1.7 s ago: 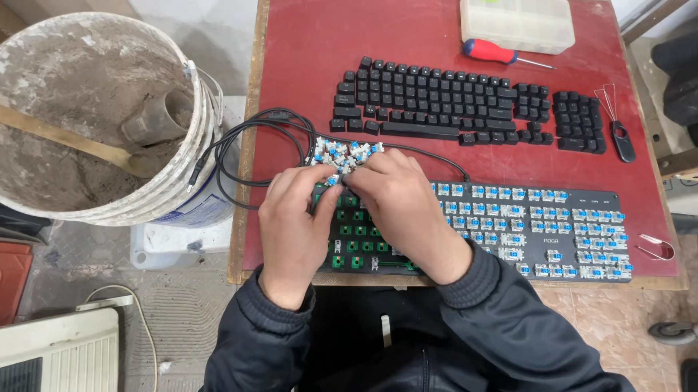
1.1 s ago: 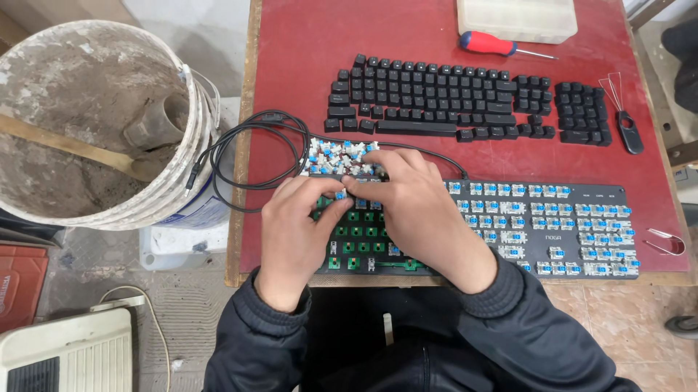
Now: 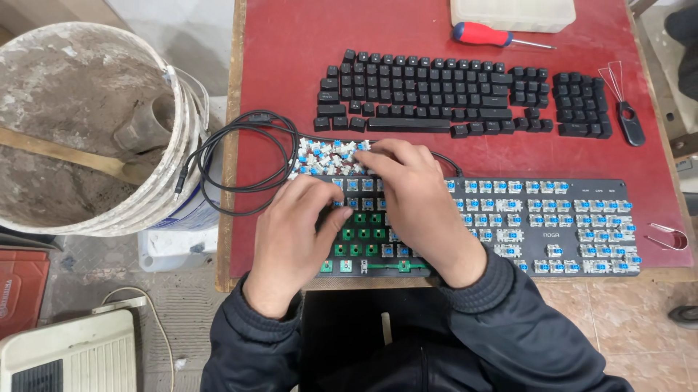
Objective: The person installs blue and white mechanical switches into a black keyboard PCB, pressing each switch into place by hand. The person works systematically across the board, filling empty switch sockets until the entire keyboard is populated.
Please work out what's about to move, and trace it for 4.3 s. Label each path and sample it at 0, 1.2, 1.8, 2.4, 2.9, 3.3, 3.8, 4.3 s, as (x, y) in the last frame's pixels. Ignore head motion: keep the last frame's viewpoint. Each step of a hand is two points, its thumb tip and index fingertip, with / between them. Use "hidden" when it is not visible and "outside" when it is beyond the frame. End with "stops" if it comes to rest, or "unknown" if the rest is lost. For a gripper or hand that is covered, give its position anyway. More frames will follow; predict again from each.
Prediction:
blue and white switch: hidden (348, 170) (358, 159) (366, 149) (353, 166) (342, 178) (317, 181) hidden
left hand: (345, 208)/(341, 200) (340, 210)/(342, 200) (308, 186)/(314, 165) (314, 194)/(311, 181) (300, 184)/(304, 179) (303, 185)/(306, 178) (306, 189)/(304, 180) (284, 149)/(294, 145)
right hand: (388, 173)/(358, 155) (355, 174)/(343, 162) (358, 174)/(337, 151) (384, 153)/(367, 148) (365, 165)/(340, 154) (344, 182)/(336, 170) (322, 194)/(325, 200) (321, 197)/(322, 202)

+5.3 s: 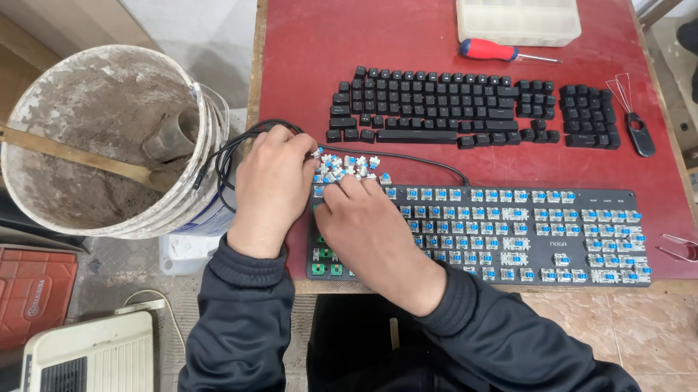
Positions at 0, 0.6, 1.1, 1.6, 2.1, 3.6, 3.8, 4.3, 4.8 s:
blue and white switch: (317, 152) (318, 150) (322, 149) (326, 148) (330, 147) (322, 209) (321, 208) hidden hidden
left hand: (314, 162)/(312, 155) (315, 160)/(315, 147) (314, 150)/(317, 145) (316, 156)/(326, 147) (326, 151)/(333, 142) (318, 208)/(326, 200) (316, 208)/(320, 203) (343, 157)/(347, 155) (355, 154)/(357, 154)
right hand: (336, 212)/(337, 217) (351, 200)/(342, 206) (361, 185)/(340, 195) (394, 160)/(373, 163) (402, 161)/(379, 162) (395, 166)/(374, 168) (405, 161)/(381, 151) (381, 171)/(362, 156) (377, 172)/(368, 159)

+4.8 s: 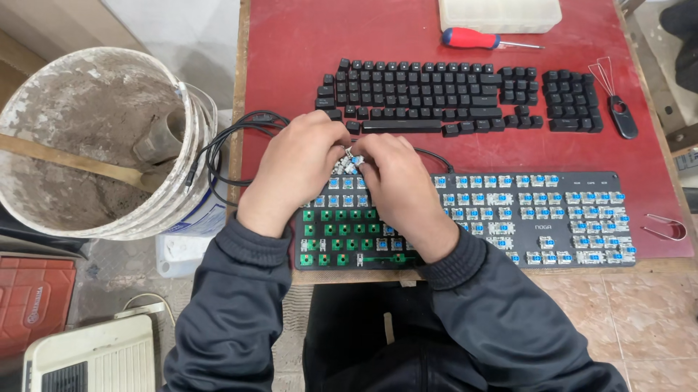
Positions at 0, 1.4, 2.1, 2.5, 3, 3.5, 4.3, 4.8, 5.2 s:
blue and white switch: (357, 161) (367, 214) hidden hidden (376, 217) stops
blue and white switch: hidden hidden hidden hidden hidden hidden (352, 204) (340, 220) (342, 219)
left hand: (340, 148)/(343, 148) (349, 222)/(357, 216) (351, 219)/(358, 221) (350, 221)/(356, 219) (342, 230)/(353, 228) (355, 144)/(353, 143) (323, 197)/(330, 174) (325, 217)/(326, 205) (332, 219)/(332, 208)
right hand: (364, 164)/(354, 153) (373, 220)/(370, 215) (368, 215)/(371, 218) (372, 215)/(375, 223) (393, 159)/(385, 162) (376, 162)/(373, 169) (357, 206)/(352, 203) (345, 221)/(345, 221) (347, 218)/(349, 217)

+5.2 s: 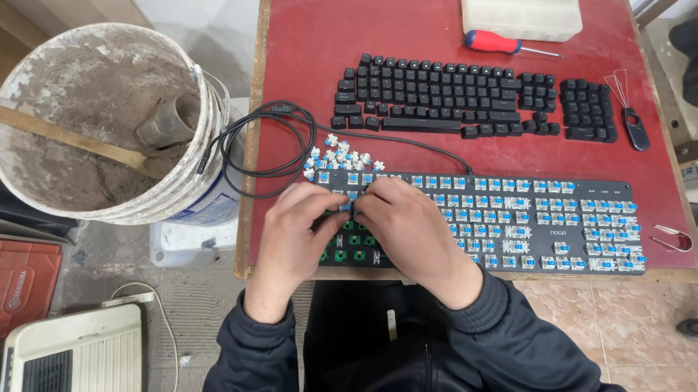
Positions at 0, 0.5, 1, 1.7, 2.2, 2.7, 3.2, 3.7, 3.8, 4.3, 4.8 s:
blue and white switch: hidden hidden hidden (365, 152) (318, 207) (320, 209) (322, 210) stops
blue and white switch: hidden hidden (311, 174) (311, 174) (311, 174) (311, 174) (311, 174) (312, 173) (311, 177) (307, 183) (307, 188)
left hand: (345, 212)/(347, 200) (343, 214)/(346, 206) (339, 216)/(348, 209) (329, 219)/(345, 212) (294, 204)/(309, 194) (299, 203)/(312, 193) (297, 202)/(309, 193) (297, 184)/(307, 168) (302, 185)/(307, 173) (301, 189)/(298, 187) (302, 188)/(308, 175)
right hand: (360, 212)/(362, 211) (365, 213)/(357, 200) (402, 181)/(382, 170) (373, 155)/(369, 148) (338, 214)/(324, 210) (334, 213)/(325, 216) (331, 212)/(324, 219) (335, 219)/(335, 223) (349, 217)/(339, 216) (371, 145)/(363, 145) (355, 147)/(346, 142)

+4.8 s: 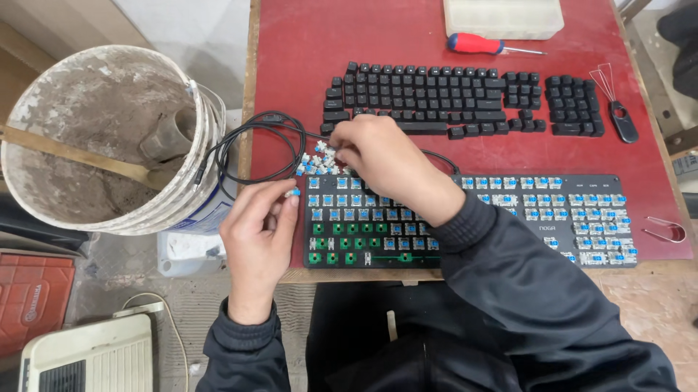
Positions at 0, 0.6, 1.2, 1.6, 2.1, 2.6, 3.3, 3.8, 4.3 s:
blue and white switch: (293, 193) (345, 222) (373, 229) hidden hidden hidden (364, 227) stops
blue and white switch: (332, 150) (390, 215) (385, 228) hidden hidden hidden (379, 227) stops
blue and white switch: hidden (351, 169) (351, 169) (351, 169) (351, 169) (351, 169) (344, 172) (339, 173) (325, 208)
blue and white switch: (368, 170) (368, 170) (368, 170) (368, 170) (368, 170) (368, 170) (369, 169) (370, 168) (376, 200)
left hand: (290, 193)/(294, 180) (347, 224)/(343, 215) (371, 234)/(370, 228) (367, 237)/(372, 224) (364, 231)/(358, 242) (357, 236)/(364, 237) (341, 154)/(343, 162) (334, 176)/(338, 171) (328, 214)/(336, 198)
right hand: (341, 152)/(332, 148) (392, 222)/(385, 213) (387, 234)/(380, 226) (384, 226)/(380, 230) (386, 229)/(382, 229) (388, 226)/(383, 230) (364, 167)/(361, 171) (372, 161)/(358, 160) (377, 209)/(365, 195)

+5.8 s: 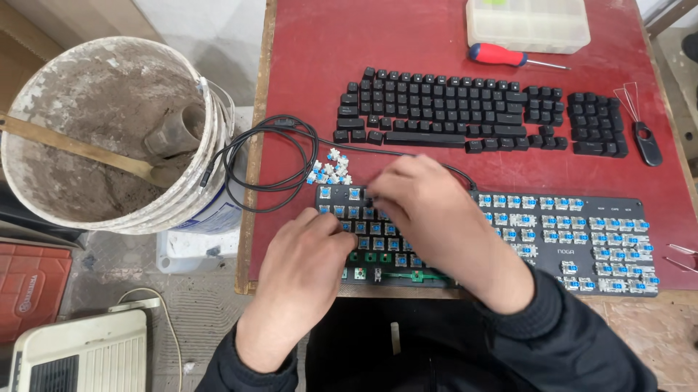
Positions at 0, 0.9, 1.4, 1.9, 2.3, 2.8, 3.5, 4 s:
blue and white switch: hidden (351, 162) (339, 234) (330, 240) hidden hidden hidden hidden
blue and white switch: hidden hidden (332, 151) (302, 210) stops
left hand: (337, 250)/(339, 260) (314, 164)/(323, 163) (329, 163)/(334, 163) (306, 213)/(306, 200) (305, 213)/(307, 202) stops
right hand: (378, 199)/(372, 199) (359, 166)/(347, 160) (341, 241)/(333, 233) (335, 251)/(332, 239) (331, 237)/(333, 234) (330, 236)/(330, 237) (328, 238)/(322, 236) (334, 237)/(337, 247)

